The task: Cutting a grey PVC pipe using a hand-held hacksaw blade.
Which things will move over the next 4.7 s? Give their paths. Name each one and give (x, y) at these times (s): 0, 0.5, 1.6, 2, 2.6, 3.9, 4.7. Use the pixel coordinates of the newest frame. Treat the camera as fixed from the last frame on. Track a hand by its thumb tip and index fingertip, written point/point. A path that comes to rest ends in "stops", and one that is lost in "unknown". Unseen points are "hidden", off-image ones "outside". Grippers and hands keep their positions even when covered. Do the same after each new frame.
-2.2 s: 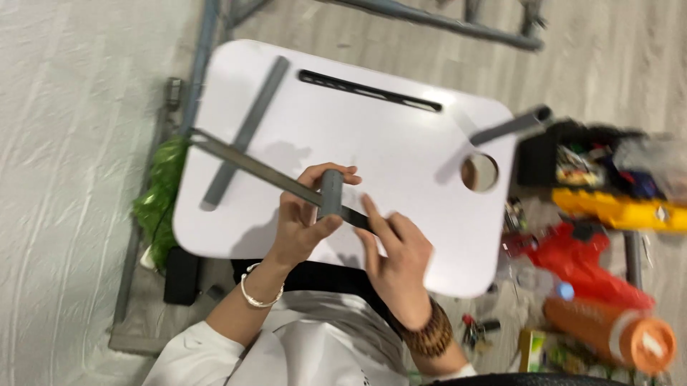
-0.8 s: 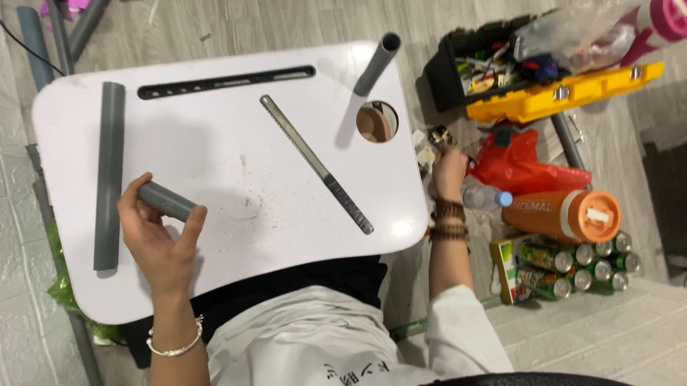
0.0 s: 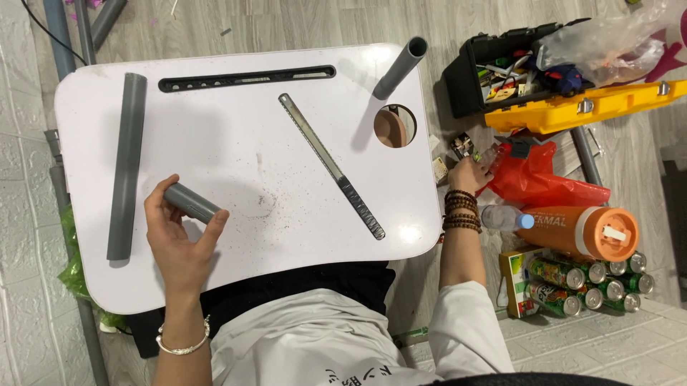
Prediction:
short grey PVC pipe: (193, 203) (197, 203) (205, 208) (208, 208) (199, 206) (203, 211) (216, 201)
hacksaw blade with black handle: (332, 166) (332, 166) (332, 166) (332, 166) (332, 166) (325, 153) (325, 145)
left hand: (228, 209)/(179, 178) (230, 211)/(183, 181) (239, 217)/(194, 185) (239, 217)/(194, 185) (232, 217)/(183, 179) (239, 235)/(193, 182) (189, 201)/(208, 198)
right hand: (461, 166)/(472, 161) (469, 146)/(474, 151) (476, 135)/(474, 135) (471, 134)/(483, 128) (461, 162)/(466, 159) (364, 192)/(368, 179) (362, 183)/(365, 160)

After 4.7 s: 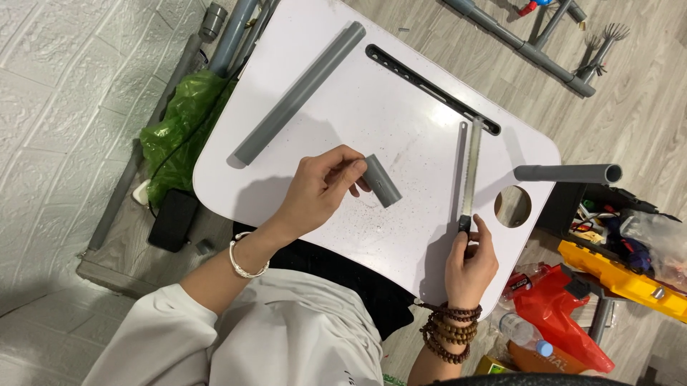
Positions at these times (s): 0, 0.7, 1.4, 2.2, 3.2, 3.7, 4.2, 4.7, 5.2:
hacksaw blade with black handle: (469, 188) (473, 188) (472, 188) (473, 188) (475, 192) (478, 196) (480, 197) (477, 194) (475, 193)
left hand: (364, 167)/(370, 172) (355, 156)/(367, 173) (377, 174)/(375, 173) (378, 195)/(379, 171) (384, 209)/(383, 190) (375, 207)/(369, 194) (374, 203)/(371, 176) (369, 202)/(371, 176) (373, 206)/(376, 182)

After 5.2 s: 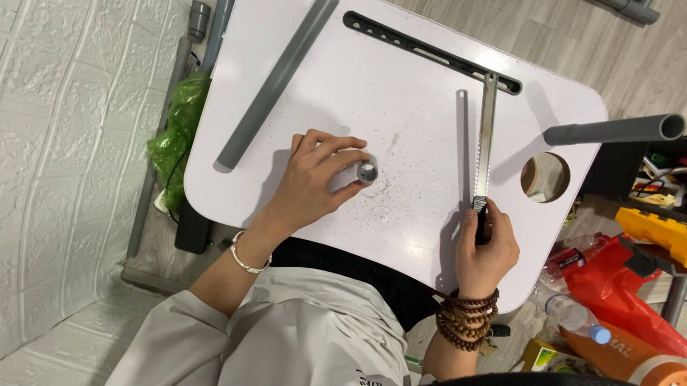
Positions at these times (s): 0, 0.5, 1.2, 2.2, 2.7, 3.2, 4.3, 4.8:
hacksaw blade with black handle: (484, 161) (480, 163) (390, 186) (384, 185) (375, 182) stops
left hand: (367, 187)/(365, 160) (365, 200)/(370, 178) (370, 199)/(367, 176) (367, 197)/(366, 173) (354, 191)/(358, 168) (372, 199)/(370, 177) stops
right hand: (473, 210)/(487, 201) (472, 209)/(484, 204) (396, 255)/(403, 235) (387, 249)/(391, 235) (386, 245)/(390, 232) stops

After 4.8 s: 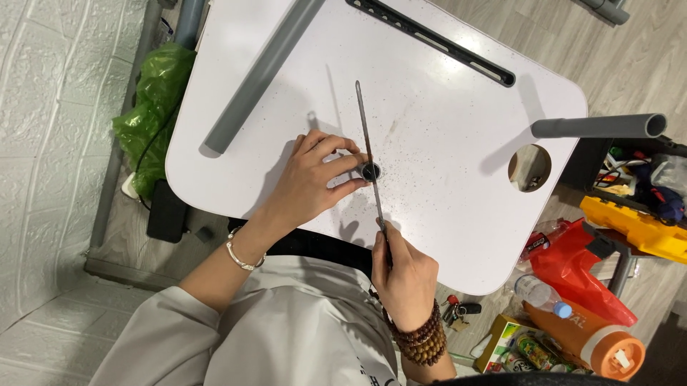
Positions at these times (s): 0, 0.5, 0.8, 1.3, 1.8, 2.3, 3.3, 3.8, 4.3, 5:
right hand: (381, 237)/(386, 221) (383, 237)/(385, 220) (383, 234)/(385, 219) (382, 234)/(386, 220) (378, 233)/(387, 222) (391, 245)/(402, 207) (387, 250)/(403, 207) (389, 252)/(406, 207) (390, 249)/(405, 204) (388, 246)/(405, 202)

